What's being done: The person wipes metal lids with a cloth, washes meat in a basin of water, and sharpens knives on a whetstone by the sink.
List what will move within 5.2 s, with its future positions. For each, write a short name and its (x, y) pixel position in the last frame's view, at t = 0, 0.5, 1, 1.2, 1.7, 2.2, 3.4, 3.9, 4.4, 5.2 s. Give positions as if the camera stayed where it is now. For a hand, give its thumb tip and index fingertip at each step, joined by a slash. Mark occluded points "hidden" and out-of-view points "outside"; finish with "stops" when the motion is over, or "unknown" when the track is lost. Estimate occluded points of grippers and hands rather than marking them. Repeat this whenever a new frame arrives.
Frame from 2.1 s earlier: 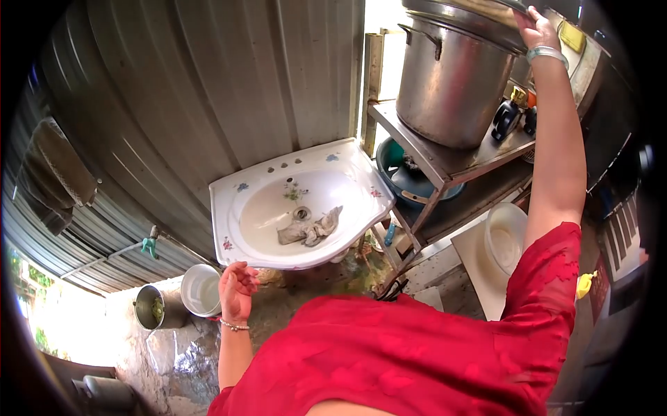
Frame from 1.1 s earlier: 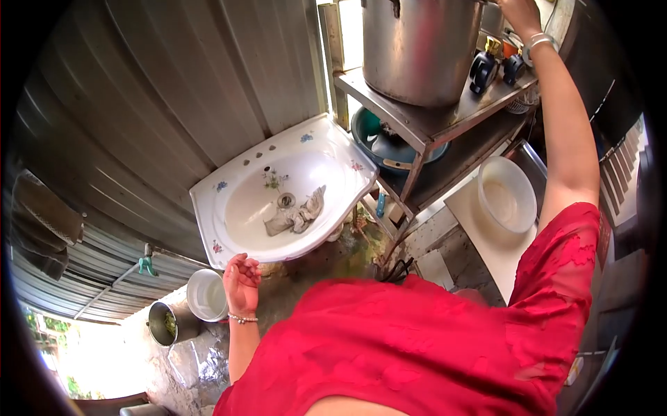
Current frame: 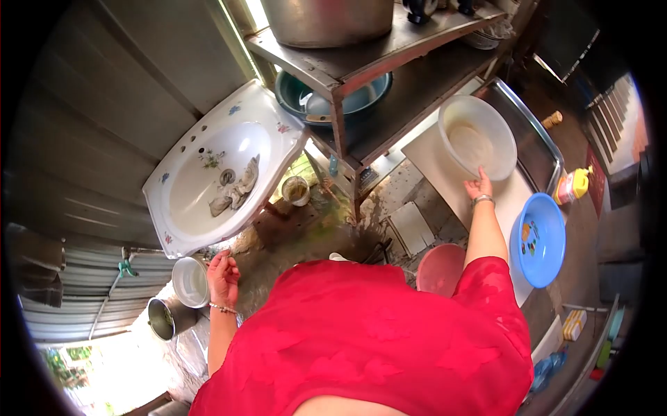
white plastic basin: (476, 139) (465, 146) (403, 204) (392, 235) (452, 231) (436, 219) (186, 365) (166, 355) (145, 318) (122, 305)
grey cloth: (237, 189) (237, 189) (237, 189) (237, 189) (237, 189) (237, 189) (237, 189) (233, 204) (186, 199) (182, 202)
left hand: (224, 257)/(226, 251) (216, 270)/(220, 265) (282, 253)/(289, 241) (331, 248)/(334, 241) (390, 248)/(387, 245) (365, 258)/(365, 251) (216, 391)/(216, 391) (191, 380)/(193, 381) (165, 344)/(166, 346) (145, 322)/(146, 321)
right hand: (479, 165)/(475, 174) (475, 179)/(469, 183) (431, 247)/(427, 243) (427, 263)/(423, 258) (499, 261)/(484, 259) (489, 246)/(480, 244) (218, 227)/(211, 202) (229, 207)/(229, 202) (164, 198)/(161, 187) (121, 273)/(125, 264)

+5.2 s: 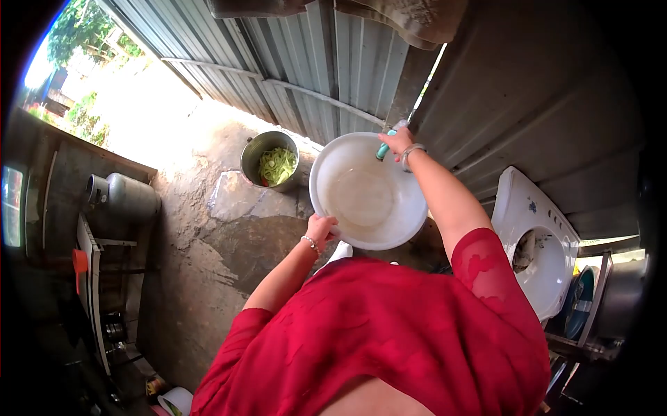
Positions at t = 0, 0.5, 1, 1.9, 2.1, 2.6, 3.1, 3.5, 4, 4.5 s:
right hand: (378, 137)/(392, 138) (391, 142)/(387, 130) (409, 208)/(409, 200) (411, 205)/(412, 200) (413, 204)/(413, 200) (412, 208)/(415, 202) (414, 208)/(417, 200) (416, 210)/(417, 204) stops

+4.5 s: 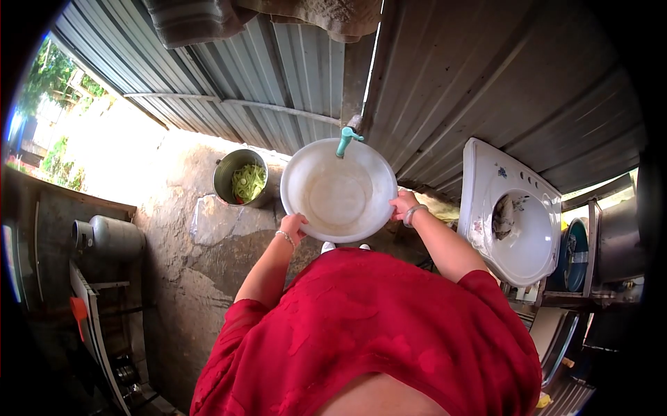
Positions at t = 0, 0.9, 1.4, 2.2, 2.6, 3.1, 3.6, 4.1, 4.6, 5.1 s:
white plastic basin: (339, 190) (339, 190) (340, 190) (343, 190) (343, 187) (341, 187) (340, 188) (345, 191) (350, 191) (354, 191)
left hand: (306, 219)/(304, 214) (306, 218)/(305, 213) (306, 217)/(304, 212) (306, 217)/(305, 211) (306, 215)/(304, 208) (306, 218)/(305, 210) (307, 217)/(306, 210) (308, 216)/(307, 208) (313, 220)/(310, 209) (324, 226)/(318, 216)
right hand: (388, 202)/(386, 195) (389, 204)/(388, 199) (399, 206)/(398, 194) (461, 222)/(467, 202) unknown

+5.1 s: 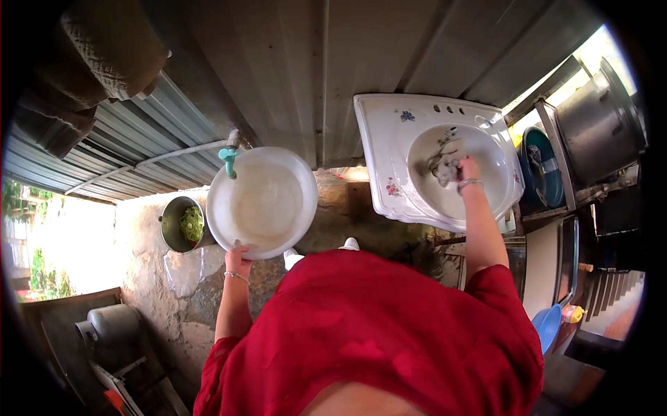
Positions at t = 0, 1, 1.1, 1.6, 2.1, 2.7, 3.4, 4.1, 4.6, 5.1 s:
white plastic basin: (262, 203) (267, 203) (266, 203) (260, 204) (259, 206) (243, 215) (242, 221) (273, 233) (296, 221) (304, 216)
grey cloth: (444, 167) (406, 154) (323, 169) (255, 199) (258, 198) (246, 205) (247, 212) (270, 221) (288, 208) (296, 202)
left hand: (245, 248)/(239, 239) (252, 248)/(246, 240) (252, 248)/(246, 239) (246, 246)/(242, 240) (246, 248)/(243, 242) (228, 253)/(227, 249) (223, 258)/(223, 250) (260, 284)/(250, 272) (275, 289)/(262, 271) (275, 285)/(262, 265)
right hand: (460, 163)/(460, 158) (430, 158)/(421, 132) (384, 171)/(373, 139) (403, 199)/(404, 174) (389, 200)/(388, 180) (222, 163)/(224, 156) (245, 164)/(246, 160) (455, 177)/(448, 160) (455, 186)/(449, 169) (457, 186)/(450, 170)

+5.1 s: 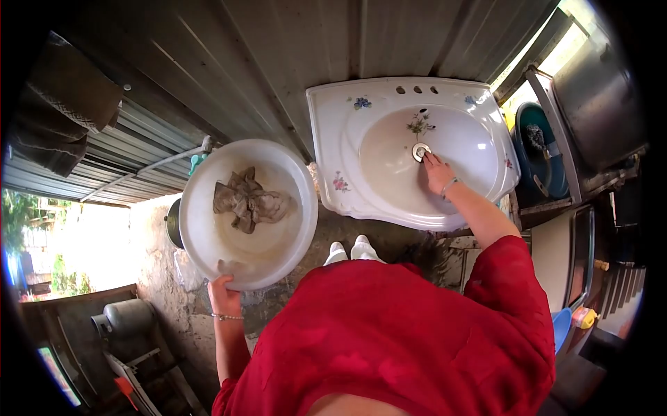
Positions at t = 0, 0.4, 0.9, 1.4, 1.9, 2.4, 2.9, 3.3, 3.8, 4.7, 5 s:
white plastic basin: (248, 214) (254, 201) (402, 162) (474, 189) (499, 265) (527, 307) (537, 297) (553, 286) stops
grey cloth: (249, 201) (256, 183) (401, 148) (474, 176) (499, 256) (524, 303) (535, 296) (548, 284) stops
left hand: (228, 277)/(222, 259) (206, 268)/(201, 238) (327, 211)/(328, 179) (407, 210)/(409, 180) (448, 260)/(454, 233) (510, 291)/(506, 284) (456, 282)/(454, 276) (465, 261)/(463, 256) (445, 201)/(442, 192) (442, 208)/(441, 200) (444, 209)/(445, 203)
right hand: (434, 176)/(427, 158) (422, 168)/(418, 170) (480, 173)/(474, 165) (531, 233)/(521, 219) (502, 317)/(501, 307) (509, 345)/(512, 338) (525, 329)/(526, 326) (532, 309)/(522, 306) (483, 237)/(480, 234) (476, 178)/(477, 178) (480, 178)/(480, 178)

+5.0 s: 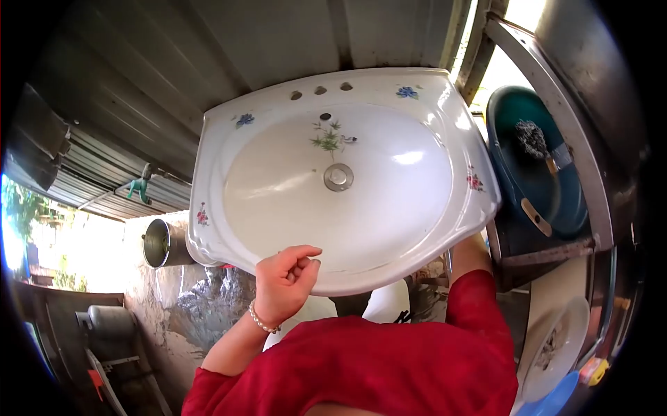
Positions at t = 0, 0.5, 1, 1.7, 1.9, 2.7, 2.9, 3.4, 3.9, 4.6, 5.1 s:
red and grey whetstone: hidden hidden (427, 285) (295, 327) (188, 197) (189, 162) (182, 165) (174, 165) (174, 230) hidden hidden
left hand: (314, 264)/(315, 253) (317, 265)/(317, 256) (317, 267)/(316, 259) (246, 315)/(260, 297) (207, 288)/(219, 255) (214, 214)/(212, 197) (197, 216)/(199, 200) (206, 220)/(183, 183) (295, 353)/(291, 347) (403, 391)/(399, 381) (428, 410)/(433, 405)
right hand: (462, 208)/(463, 209) (457, 210)/(456, 211) (426, 266)/(435, 260) (314, 412)/(354, 364) (207, 241)/(236, 220) (194, 190)/(225, 194) (206, 207)/(225, 203) (309, 294)/(314, 278) outside outside outside

